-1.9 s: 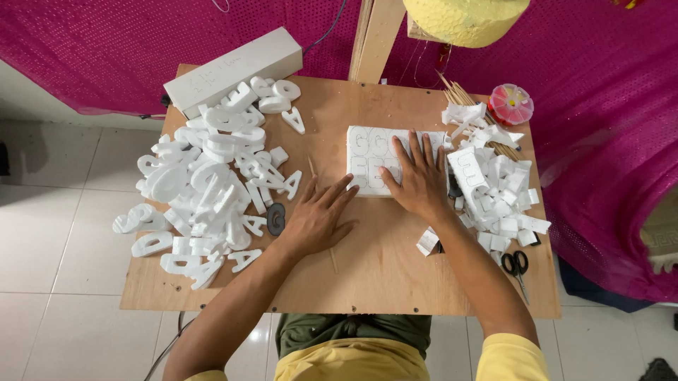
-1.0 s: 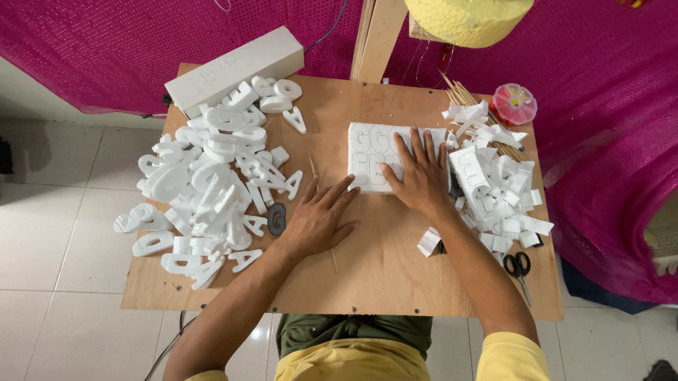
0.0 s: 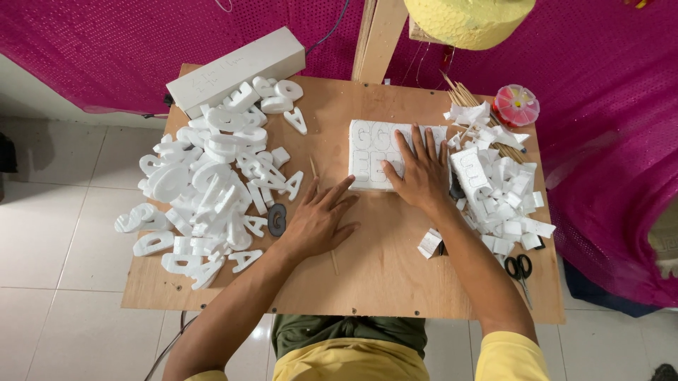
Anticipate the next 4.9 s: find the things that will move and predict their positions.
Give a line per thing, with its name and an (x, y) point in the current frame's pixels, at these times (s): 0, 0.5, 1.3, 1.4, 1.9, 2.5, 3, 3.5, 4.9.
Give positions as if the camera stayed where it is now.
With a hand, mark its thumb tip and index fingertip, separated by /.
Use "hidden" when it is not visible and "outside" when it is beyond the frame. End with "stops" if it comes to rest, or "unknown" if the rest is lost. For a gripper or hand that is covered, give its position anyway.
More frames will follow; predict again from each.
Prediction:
white foam block with traced letters: (402, 156) (401, 154) (402, 151) (401, 150) (401, 149) (402, 147) (402, 145) (402, 144) (402, 140)
right hand: (384, 165)/(398, 132) (384, 163)/(398, 131) (385, 159)/(399, 127) (385, 160)/(399, 127) (385, 157)/(399, 125) (385, 155)/(400, 124) (385, 153)/(400, 123) (385, 151)/(400, 121) (385, 147)/(400, 116)

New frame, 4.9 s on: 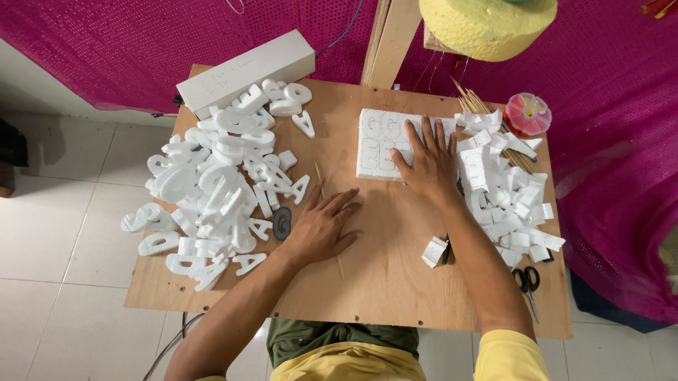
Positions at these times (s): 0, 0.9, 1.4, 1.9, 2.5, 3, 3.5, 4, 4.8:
white foam block with traced letters: (410, 146) (410, 143) (411, 141) (411, 139) (411, 137) (411, 135) (412, 134) stops
right hand: (392, 153)/(409, 123) (392, 148)/(409, 119) (393, 147)/(409, 117) (393, 144)/(410, 116) (393, 141)/(410, 113) (393, 139)/(410, 111) (393, 137)/(411, 110) stops

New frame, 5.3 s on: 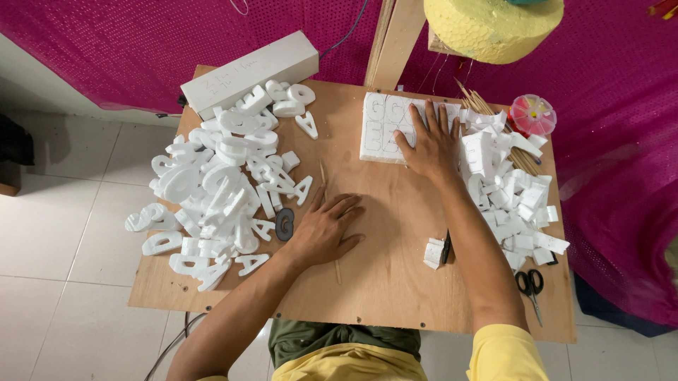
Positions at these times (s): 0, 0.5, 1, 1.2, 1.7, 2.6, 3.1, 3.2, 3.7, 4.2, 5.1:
white foam block with traced letters: (414, 129) (415, 130) (414, 128) (414, 128) (418, 128) (419, 124) (419, 121) (424, 112) (471, 128) (459, 253) (349, 275)
narrow white foam strip with traced letters: hidden hidden hidden hidden (372, 125) (344, 116) (322, 215) (324, 217) (327, 224) (335, 232) (351, 211)
left hand: (360, 239)/(362, 211) (360, 239)/(363, 210) (359, 239)/(362, 210) (358, 239)/(362, 211) (357, 238)/(361, 210) (336, 157)/(341, 138) (320, 255)/(321, 235) (320, 258)/(321, 239) (323, 261)/(328, 245) (341, 279)/(342, 253) (335, 328)/(328, 279)
right hand: (396, 133)/(413, 107) (395, 133)/(413, 107) (396, 132)/(413, 107) (397, 132)/(413, 106) (396, 131)/(413, 104) (406, 120)/(422, 103) (408, 153)/(407, 126) (412, 145)/(415, 119) (470, 177)/(480, 156) (455, 293)/(470, 278) (417, 301)/(416, 247)

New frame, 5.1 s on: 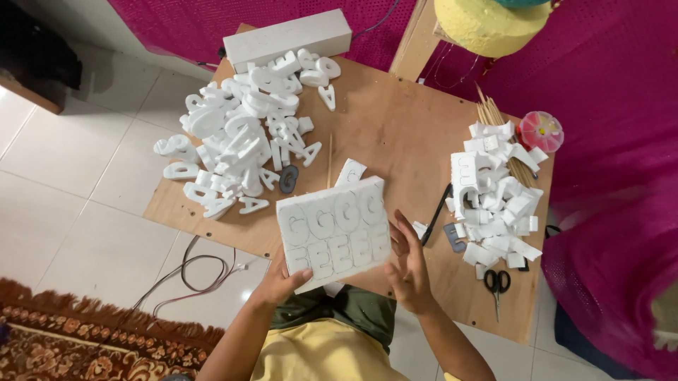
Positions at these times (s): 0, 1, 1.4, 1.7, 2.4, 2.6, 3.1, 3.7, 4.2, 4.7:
white foam block with traced letters: (335, 233) hidden hidden hidden (397, 320) (401, 359) (481, 162) (446, 115) stops
narrow white foam strip with traced letters: (349, 177) (338, 194) (343, 190) (344, 191) (342, 197) (344, 201) (345, 200) (336, 195) (355, 137) (368, 129)
left hand: (313, 271)/(317, 232) (331, 241)/(331, 213) (333, 237)/(339, 211) (334, 237)/(341, 212) (330, 239)/(334, 217) (328, 238)/(333, 218) (326, 234)/(333, 217) (323, 232)/(328, 215) (347, 171)/(351, 157) (370, 166)/(361, 148)
right hand: (388, 264)/(399, 221) (386, 300)/(393, 290) (381, 281)/(384, 271) (372, 273)/(373, 264) (409, 342)/(415, 328) outside/(429, 351) (483, 179)/(532, 170) (473, 125)/(496, 110) (399, 203)/(398, 196) (390, 207)/(389, 198)

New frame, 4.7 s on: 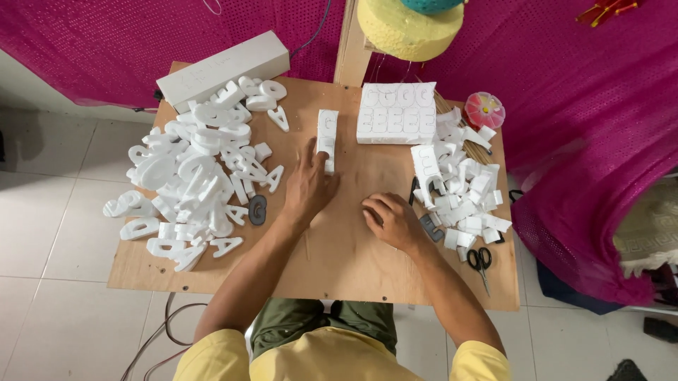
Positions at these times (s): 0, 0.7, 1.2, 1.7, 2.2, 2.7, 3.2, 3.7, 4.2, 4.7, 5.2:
white foam block with traced letters: (397, 112) (397, 112) (396, 110) (416, 116) stops
narrow white foam strip with traced letters: (326, 140) (321, 130) (325, 133) (330, 129) (336, 133) (343, 139) (344, 138) (345, 139) stops
left hand: (337, 175)/(324, 160) (318, 163)/(315, 145) (317, 163)/(314, 149) (316, 158)/(316, 145) (316, 154)/(318, 143) (315, 155)/(321, 144) (317, 154)/(324, 144) (317, 156)/(325, 145) (317, 158)/(325, 147) stops
right hand: (365, 211)/(363, 202) (374, 170)/(371, 149) (374, 159)/(400, 129) (381, 164)/(416, 137) (369, 172)/(388, 147) (371, 165)/(371, 141) (370, 172)/(362, 141) stops

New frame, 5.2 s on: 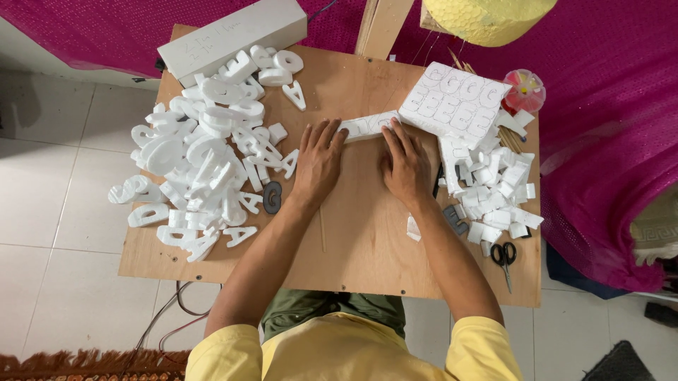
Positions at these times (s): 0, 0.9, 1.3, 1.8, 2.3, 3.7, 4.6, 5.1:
narrow white foam strip with traced letters: (368, 127) (368, 128) (369, 129) (368, 130) (368, 131) (370, 136) stops
left hand: (336, 144)/(346, 134) (341, 147)/(346, 136) (340, 148)/(346, 137) (339, 148)/(347, 138) (342, 149)/(348, 140) (343, 153)/(348, 142) (341, 155)/(349, 146) (344, 158)/(350, 148)
right hand: (388, 156)/(383, 127) (389, 158)/(385, 129) (388, 158)/(385, 131) (389, 158)/(385, 132) (388, 157)/(386, 134) (388, 160)/(387, 137) stops

